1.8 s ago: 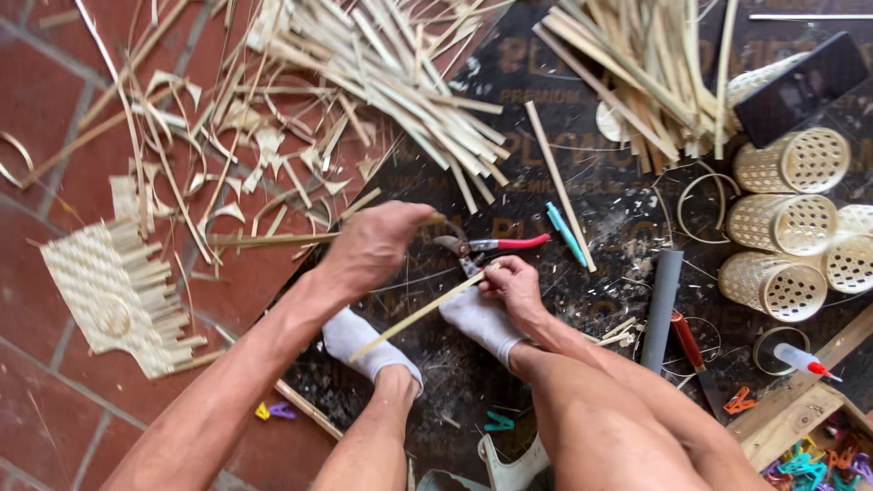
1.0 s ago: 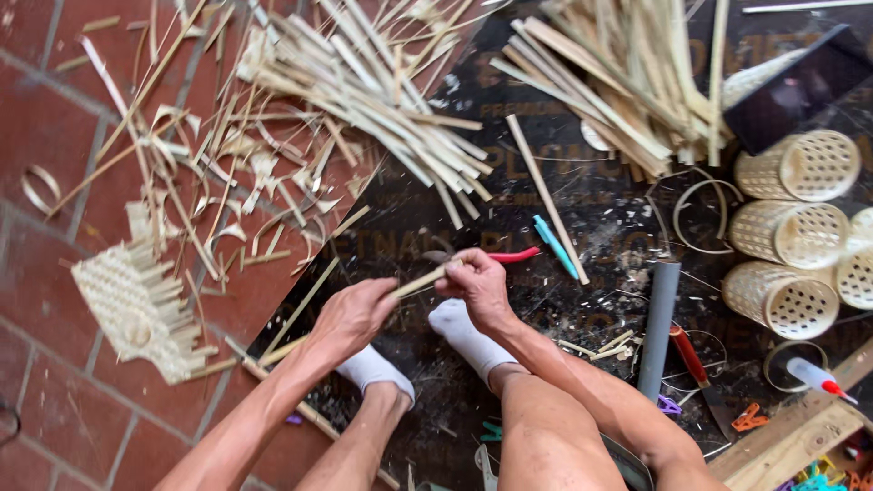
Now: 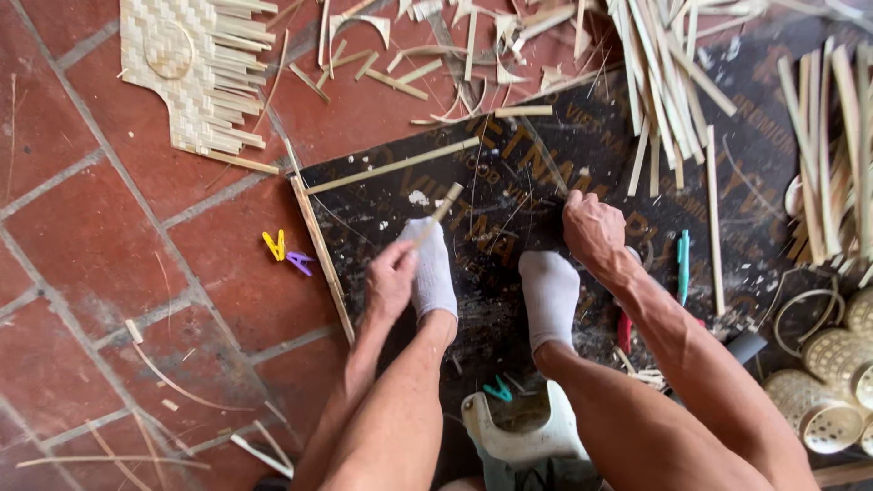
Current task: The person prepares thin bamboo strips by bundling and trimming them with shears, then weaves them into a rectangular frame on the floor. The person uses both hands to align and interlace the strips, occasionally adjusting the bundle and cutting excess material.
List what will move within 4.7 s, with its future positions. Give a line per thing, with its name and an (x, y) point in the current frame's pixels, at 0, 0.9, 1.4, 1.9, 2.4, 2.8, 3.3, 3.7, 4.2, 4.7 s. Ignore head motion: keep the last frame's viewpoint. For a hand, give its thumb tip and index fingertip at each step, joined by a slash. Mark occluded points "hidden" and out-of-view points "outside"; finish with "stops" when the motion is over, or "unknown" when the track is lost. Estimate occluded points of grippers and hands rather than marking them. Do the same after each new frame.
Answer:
short flat bamboo strip: (413, 243) (427, 252) (433, 193) (416, 244) (417, 243) (425, 249) (422, 253) (418, 256) stops
left hand: (413, 255)/(413, 242) (435, 246)/(438, 239) (391, 229)/(386, 214) (394, 284)/(366, 264) (404, 275)/(371, 259) (405, 284)/(369, 266) (401, 282)/(363, 267) (394, 282)/(359, 268) stops
right hand: (575, 209)/(582, 204) outside (507, 194)/(505, 184) (480, 229)/(479, 223) (479, 237)/(473, 227) (526, 226)/(516, 213) (496, 237)/(499, 229) (496, 240)/(498, 236) (538, 170)/(535, 171) (628, 70)/(622, 43)

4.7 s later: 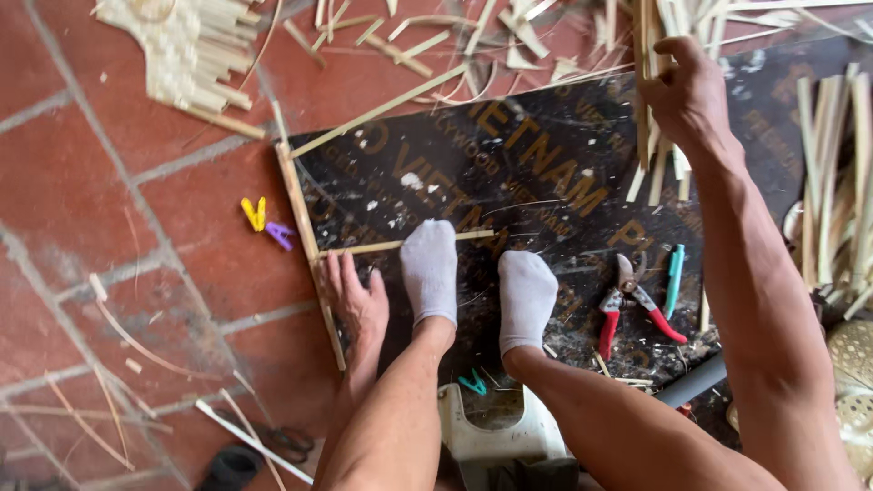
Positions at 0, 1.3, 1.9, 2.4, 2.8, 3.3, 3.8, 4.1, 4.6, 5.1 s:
flat bamboo strip: (642, 89) (452, 200) (430, 202) (434, 216) (437, 231) (438, 236) (423, 232) stops
flat bamboo strip: (652, 75) (580, 129) (580, 129) (580, 129) (580, 129) (580, 129) (577, 143) (506, 144) (499, 207) (394, 222)
flat tan bamboo strip: hidden hidden hidden hidden hidden hidden (576, 142) (505, 144) (498, 207) (392, 220)
left hand: (375, 272)/(345, 251) (357, 240)/(328, 228) (391, 252)/(348, 233) (391, 253)/(350, 238) (394, 261)/(354, 242) (387, 265)/(352, 244) (395, 255)/(373, 234) (450, 226)/(455, 224) (414, 252)/(409, 247) (391, 229)/(388, 214)
right hand: (647, 75)/(645, 46) (471, 197)/(467, 188) (443, 195)/(435, 193) (441, 213)/(427, 209) (480, 219)/(477, 211) (508, 206)/(509, 209) (573, 34)/(568, 46) (497, 139)/(494, 143) (497, 212)/(501, 197) (484, 231)/(484, 225)

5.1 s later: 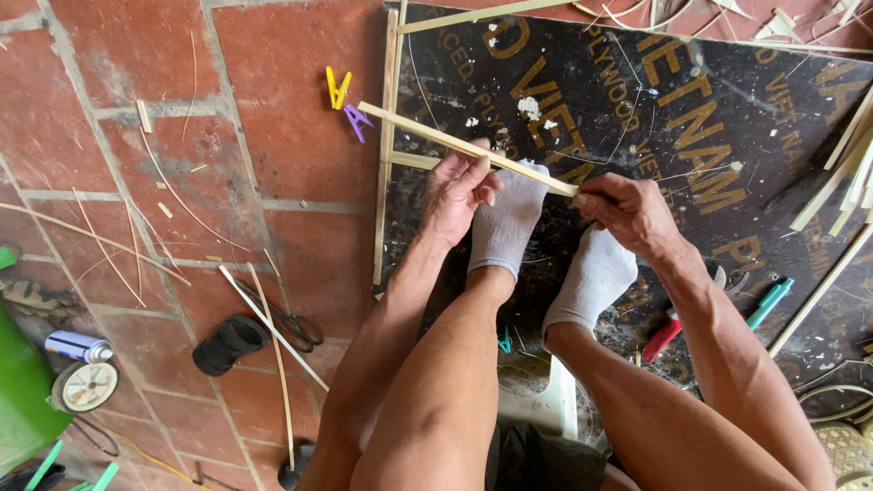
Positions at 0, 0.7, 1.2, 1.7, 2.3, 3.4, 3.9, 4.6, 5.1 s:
flat bamboo strip: (484, 157) (523, 144) (524, 152) (519, 171) (515, 177) stops
flat tan bamboo strip: (484, 154) (524, 116) (520, 125) (518, 151) (516, 136) (517, 155) (515, 168) stops
left hand: (483, 165)/(483, 146) (466, 166)/(456, 154) (464, 177)/(428, 145) (462, 182)/(430, 150) (463, 180)/(426, 148) (471, 174)/(432, 137) (466, 175)/(429, 142) (428, 185)/(400, 154) (421, 185)/(389, 150)
right hand: (580, 200)/(580, 193) (587, 153)/(601, 142) (586, 152)/(603, 148) (580, 170)/(585, 166) (603, 170)/(602, 160) (581, 161)/(585, 151) (566, 172)/(570, 169) (863, 133)/outside outside

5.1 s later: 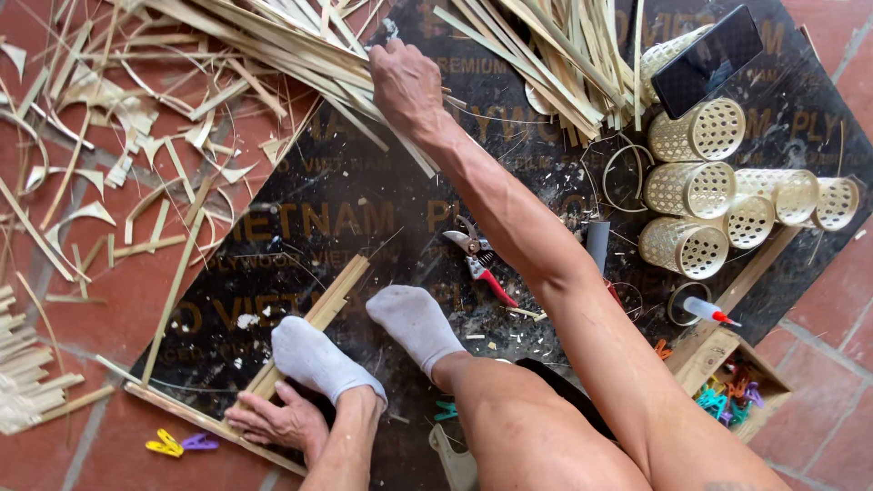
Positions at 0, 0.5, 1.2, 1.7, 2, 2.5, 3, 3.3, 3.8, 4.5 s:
flat pale bamboo strip: hidden (338, 151) (356, 172) (284, 130) (270, 177) (276, 290) (269, 291) (273, 290) (274, 291) (290, 296)
flat tan bamboo strip: hidden (332, 150) (330, 168) (248, 138) (249, 161) (273, 186) stops
flat pale bamboo strip: hidden (332, 150) (329, 168) (251, 131) (238, 151) (256, 170) stops
left hand: (283, 380)/(243, 391) (281, 355)/(267, 344) (292, 296)/(297, 286) (275, 297)/(278, 287) (288, 286)/(284, 269) (223, 335)/(234, 329) (271, 332)/(236, 337) (273, 332)/(241, 340) (274, 332)/(227, 342) (284, 334)/(231, 360)
right hand: (378, 65)/(378, 61) (334, 216)/(344, 219) (338, 191)/(318, 178) (340, 149)/(337, 135) (332, 181)/(317, 159) (280, 253)/(279, 248) (270, 259)/(270, 254) (268, 260)/(270, 254) (266, 265)/(270, 258) (276, 283)/(269, 280)

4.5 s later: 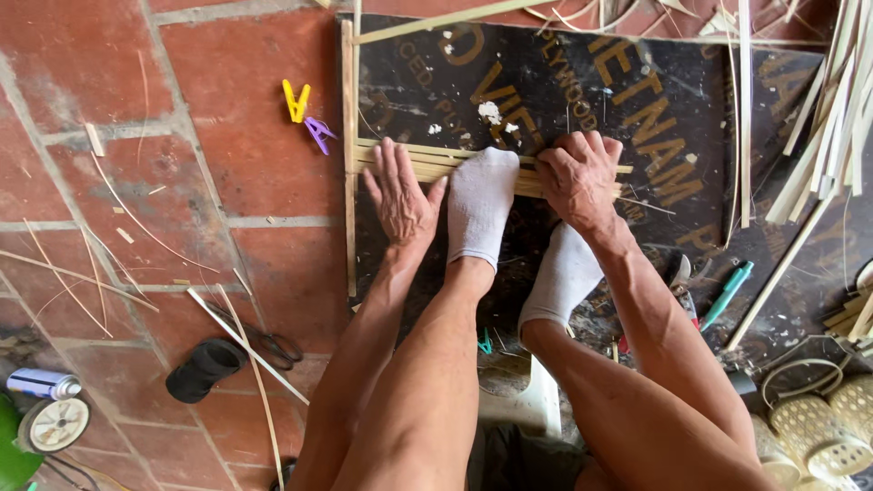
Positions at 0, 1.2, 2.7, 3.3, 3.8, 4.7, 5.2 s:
flat tan bamboo strip: (734, 130) (721, 66) (510, 143) (502, 161) stops
flat pale bamboo strip: (745, 95) (745, 95) (745, 95) (745, 95) (749, 90) (503, 129) (490, 136)
left hand: (446, 173)/(397, 139) (445, 174)/(430, 141) (447, 168)/(416, 128) (439, 174)/(399, 139) (427, 178)/(396, 148) (441, 160)/(400, 123) (442, 160)/(401, 125)
right hand: (530, 151)/(534, 145) (721, 131)/(720, 134) (537, 122)/(538, 117) (560, 153)/(567, 148) (750, 151)/(749, 164) (581, 133)/(587, 129) (557, 135)/(565, 134)

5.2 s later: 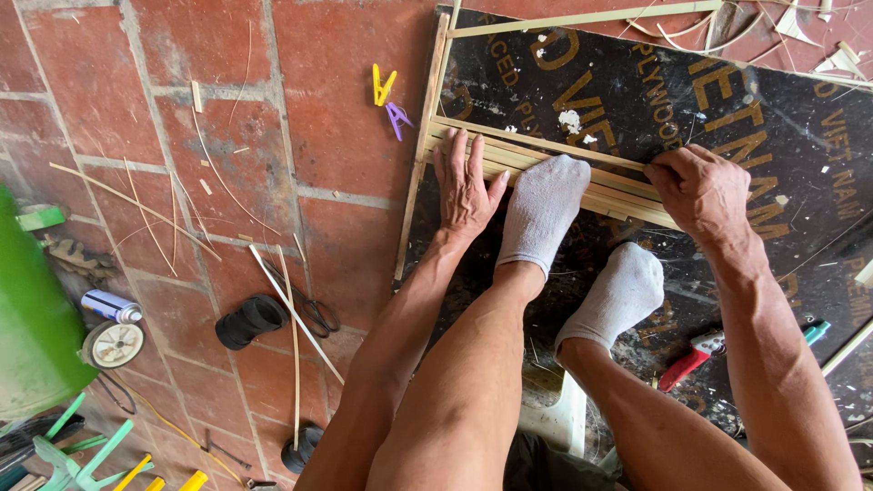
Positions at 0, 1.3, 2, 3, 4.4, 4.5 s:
flat pale bamboo strip: (569, 150) (579, 176) stops
long flat bamboo strip: hidden hidden outside (609, 140) (575, 166) (575, 166)
left hand: (512, 167)/(479, 126) (494, 163)/(467, 121) (487, 169)/(458, 128) (516, 153)/(482, 108) (506, 171)/(473, 123) (506, 171)/(472, 123)
right hand: (639, 158)/(647, 159) (637, 189)/(653, 180) outside (633, 140)/(632, 132) (858, 136)/(856, 150) outside

